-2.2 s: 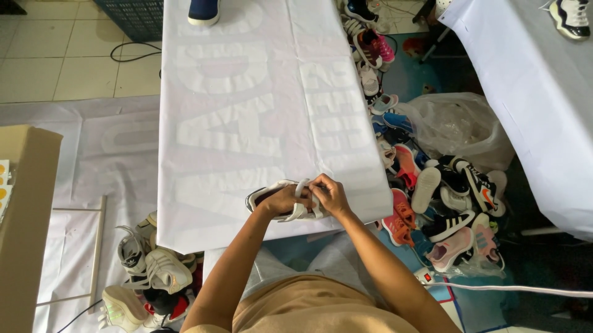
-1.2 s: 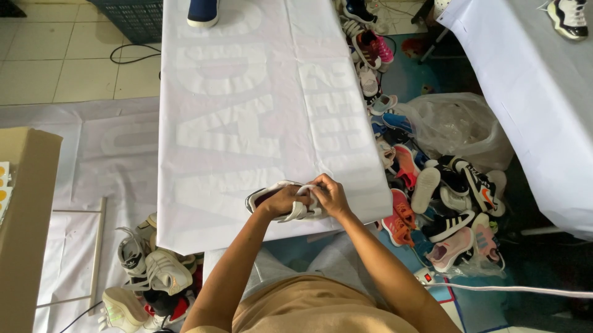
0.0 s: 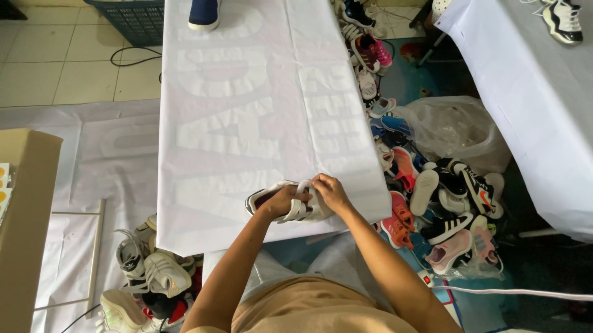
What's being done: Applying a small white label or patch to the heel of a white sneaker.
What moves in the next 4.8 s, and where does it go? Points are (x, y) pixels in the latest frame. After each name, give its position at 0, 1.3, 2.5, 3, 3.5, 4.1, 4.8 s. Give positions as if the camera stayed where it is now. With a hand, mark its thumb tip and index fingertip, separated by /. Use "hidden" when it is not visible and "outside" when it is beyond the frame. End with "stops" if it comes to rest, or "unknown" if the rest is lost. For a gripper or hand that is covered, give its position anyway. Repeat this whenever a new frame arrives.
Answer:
left hand: (312, 199)/(309, 204) (312, 196)/(309, 202) (314, 190)/(312, 197) (314, 189)/(313, 195) (314, 193)/(313, 193) (315, 200)/(314, 199) (297, 168)/(299, 176)
right hand: (313, 182)/(310, 185) (317, 177)/(315, 179) (311, 176)/(313, 181) (312, 173)/(310, 175) (309, 173)/(306, 176) (312, 171)/(308, 168) (299, 175)/(299, 171)

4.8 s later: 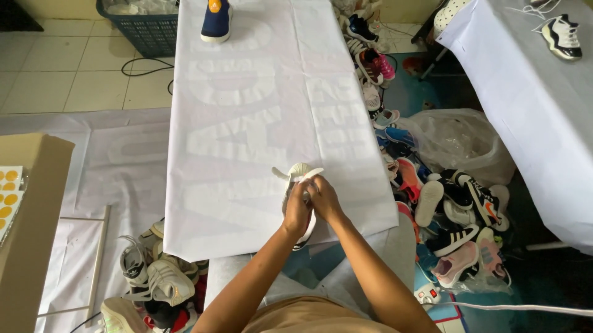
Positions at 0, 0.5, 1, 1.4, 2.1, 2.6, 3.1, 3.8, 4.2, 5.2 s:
left hand: (305, 176)/(306, 184) (287, 183)/(288, 173) (285, 194)/(286, 182) (288, 187)/(284, 178) (284, 196)/(278, 177) (282, 196)/(279, 176) (282, 196)/(280, 185) (279, 197)/(283, 188) (281, 197)/(283, 181) (281, 198)/(282, 188)
right hand: (305, 183)/(305, 179) (287, 195)/(292, 180) (295, 187)/(292, 183) (297, 196)/(293, 180) (291, 196)/(293, 185) (294, 194)/(292, 186) (297, 193)/(291, 185) (295, 194)/(293, 184) (292, 195)/(292, 184) (293, 197)/(293, 193)

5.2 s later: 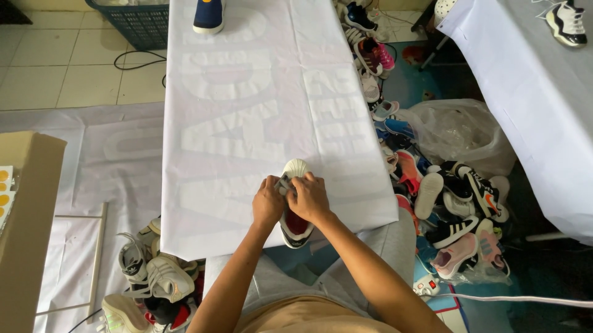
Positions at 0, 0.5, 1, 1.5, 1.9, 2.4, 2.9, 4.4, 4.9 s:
left hand: (278, 195)/(279, 184) (276, 195)/(278, 181) (276, 193)/(278, 181) (276, 192)/(279, 179) (276, 194)/(279, 181) (275, 192)/(279, 179) (276, 192)/(281, 174) (275, 190)/(280, 175) (292, 173)/(286, 176)

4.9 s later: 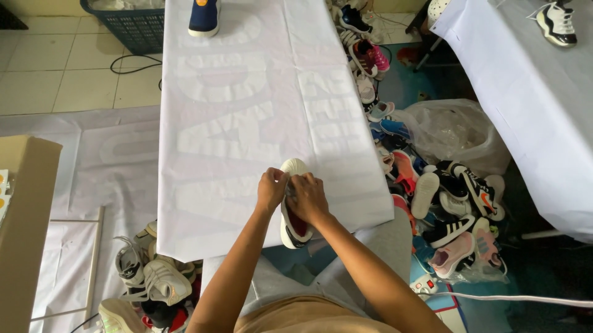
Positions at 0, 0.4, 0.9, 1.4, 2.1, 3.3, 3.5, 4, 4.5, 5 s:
left hand: (288, 174)/(283, 177) (279, 180)/(275, 181) (277, 178)/(274, 181) (278, 179)/(272, 183) (273, 180)/(270, 182) (266, 181)/(267, 181) (262, 180)/(264, 181) (259, 181)/(262, 182) (257, 192)/(260, 191) (286, 191)/(276, 184)
right hand: (289, 198)/(292, 188) (283, 196)/(283, 177) (282, 200)/(280, 175) (282, 201)/(280, 178) (286, 203)/(278, 177) (292, 201)/(294, 168) (291, 199)/(294, 167) (285, 197)/(293, 167) (289, 192)/(295, 167) (296, 191)/(288, 178)

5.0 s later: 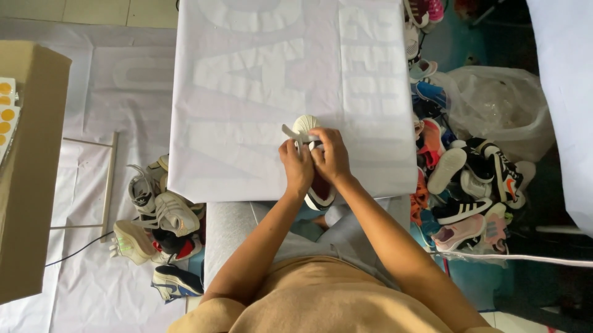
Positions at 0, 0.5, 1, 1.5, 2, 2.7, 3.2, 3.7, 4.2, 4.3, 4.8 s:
white sneaker with black stripes and velcro straps: (313, 163) (301, 161) (303, 161) (302, 161) (301, 162) (302, 154) stops
left hand: (304, 148)/(295, 138) (307, 129)/(306, 129) (305, 131)/(304, 133) (323, 135)/(317, 136) (319, 132)/(315, 134) (333, 155)/(304, 153) (331, 150)/(333, 145) (318, 155)/(327, 154) (323, 162)/(332, 156) (324, 160)/(332, 154) (323, 155)/(330, 147)
right hand: (316, 149)/(310, 133) (311, 144)/(315, 129) (316, 140)/(315, 129) (328, 142)/(325, 133) (326, 137)/(324, 135) (332, 140)/(334, 140) (330, 127)/(328, 135) (330, 132)/(330, 142) (334, 140)/(331, 137) stops

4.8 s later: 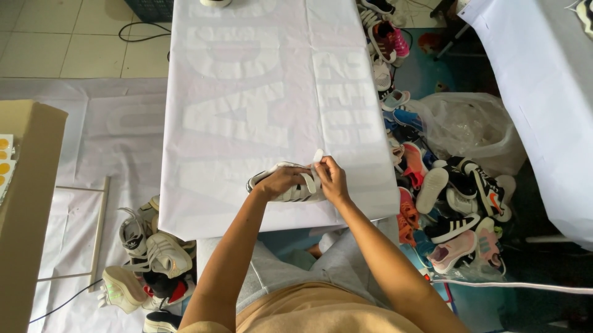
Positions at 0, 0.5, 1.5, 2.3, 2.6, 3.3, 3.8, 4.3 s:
white sneaker with black stripes and velcro straps: (289, 183) (289, 183) (290, 182) (289, 183) (289, 183) (289, 180) (295, 144) (310, 186)
left hand: (307, 182)/(314, 174) (306, 189)/(316, 177) (308, 178)/(313, 170) (309, 179)/(315, 170) (308, 184)/(315, 177) (306, 171)/(307, 163) (305, 149)/(289, 131) (323, 169)/(300, 159)
right hand: (315, 164)/(315, 166) (318, 163)/(319, 153) (314, 159)/(314, 161) (317, 162)/(315, 163) (315, 163)/(315, 165) (315, 174)/(325, 164) (311, 151)/(309, 129) (301, 170)/(301, 159)

